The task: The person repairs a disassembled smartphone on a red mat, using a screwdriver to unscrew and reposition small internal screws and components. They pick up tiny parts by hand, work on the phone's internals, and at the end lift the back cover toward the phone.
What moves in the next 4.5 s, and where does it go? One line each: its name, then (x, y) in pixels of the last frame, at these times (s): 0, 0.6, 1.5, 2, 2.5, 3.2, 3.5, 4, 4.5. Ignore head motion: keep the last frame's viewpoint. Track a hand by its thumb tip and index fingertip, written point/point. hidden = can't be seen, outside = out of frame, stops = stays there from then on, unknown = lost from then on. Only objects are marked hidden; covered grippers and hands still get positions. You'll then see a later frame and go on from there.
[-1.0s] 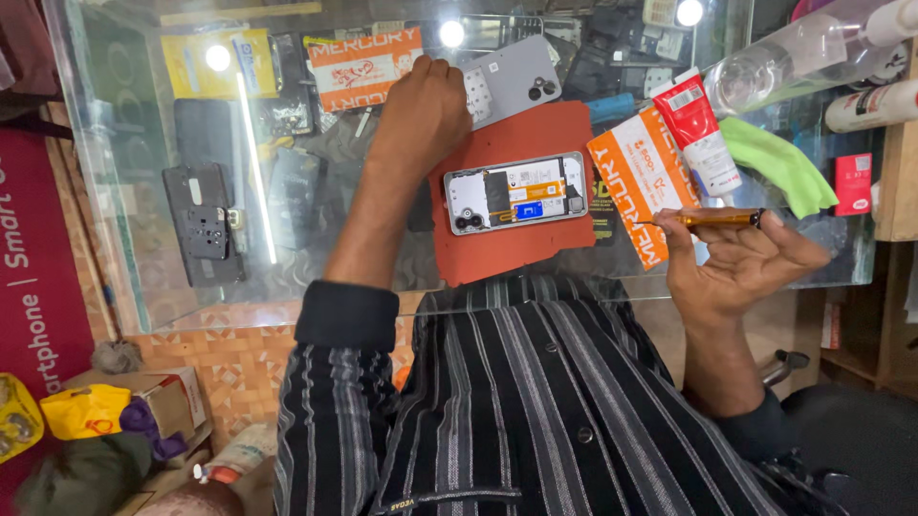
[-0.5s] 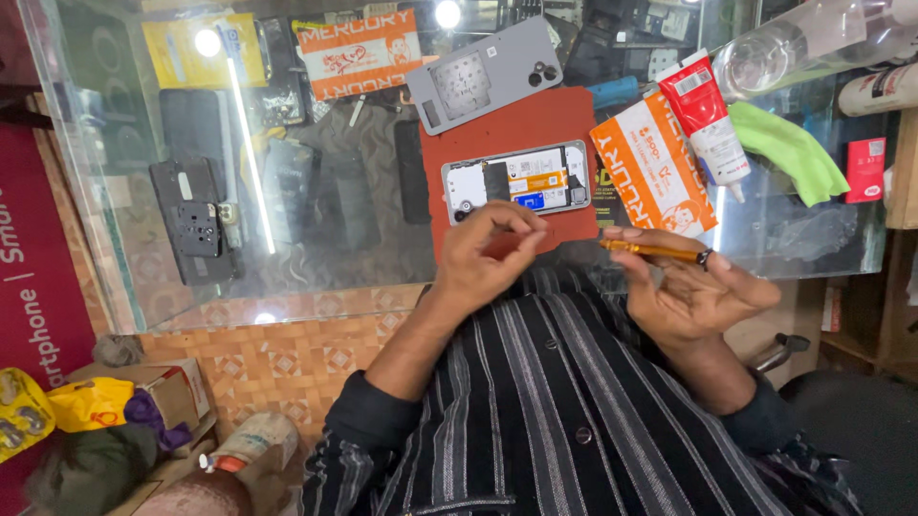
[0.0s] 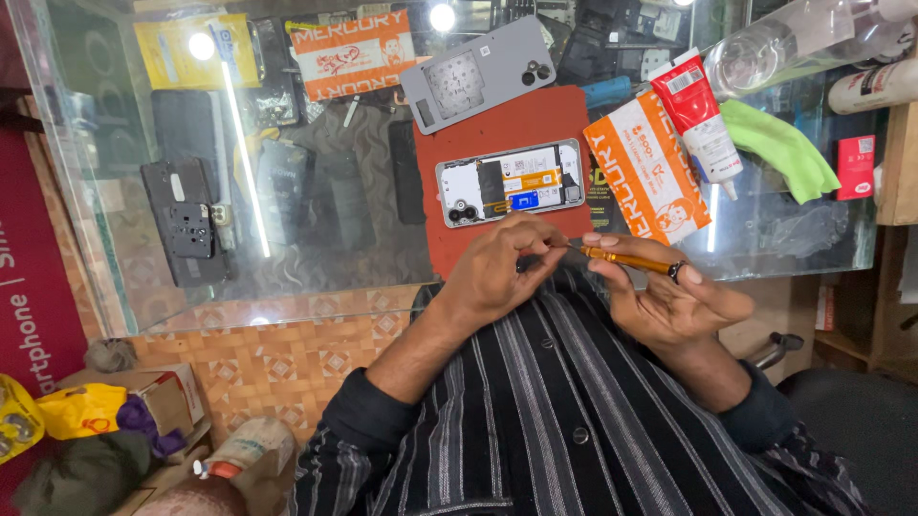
orange precision screwdriver: (628, 259) (610, 251) (596, 182) (590, 187) (586, 192) (578, 191) (574, 190) (586, 189) (657, 165)
left hand: (564, 256)/(540, 237) (562, 239)/(541, 226) (548, 196)/(551, 171) (559, 218)/(535, 142) (563, 218)/(533, 141) (562, 217)/(533, 140) (561, 214)/(534, 138) (562, 225)/(523, 154) (454, 130)/(442, 98)
right hand: (604, 261)/(668, 264) (595, 249)/(637, 249) (591, 192)/(621, 184) (567, 183)/(606, 173) (568, 196)/(597, 184) (558, 201)/(597, 185) (554, 200)/(597, 189) (567, 189)/(605, 184) (626, 178)/(699, 159)

